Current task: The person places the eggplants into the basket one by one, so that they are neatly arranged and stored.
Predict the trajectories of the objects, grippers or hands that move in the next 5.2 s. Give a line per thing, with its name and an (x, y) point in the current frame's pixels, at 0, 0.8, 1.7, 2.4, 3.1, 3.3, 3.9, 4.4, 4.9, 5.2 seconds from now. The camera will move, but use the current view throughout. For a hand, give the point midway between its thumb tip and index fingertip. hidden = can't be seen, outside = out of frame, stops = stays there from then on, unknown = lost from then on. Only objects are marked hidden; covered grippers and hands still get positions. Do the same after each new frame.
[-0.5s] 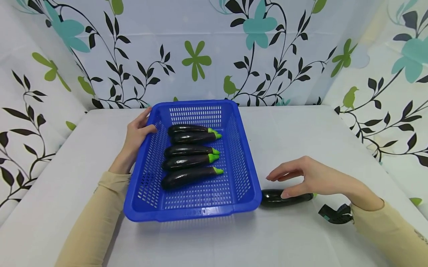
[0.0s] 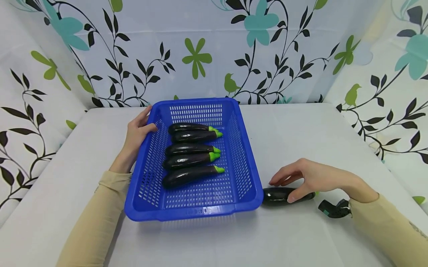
dark purple eggplant with green stem: (288, 195) (287, 196) (290, 180) (287, 171) (225, 167) (211, 168) (188, 172) (191, 175) (192, 190) (191, 196)
right hand: (276, 191) (277, 195) (282, 178) (284, 168) (220, 164) (205, 166) (177, 171) (179, 175) (180, 191) (179, 198)

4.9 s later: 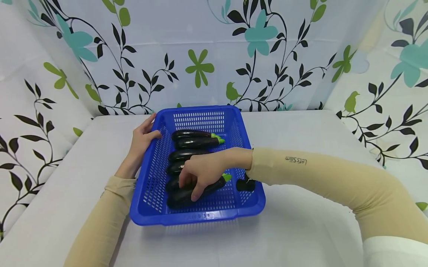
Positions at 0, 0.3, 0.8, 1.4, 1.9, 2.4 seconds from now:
dark purple eggplant with green stem: (195, 194) (194, 199) (195, 202) stops
right hand: (184, 195) (182, 202) (184, 203) (188, 196) (210, 187) (234, 166)

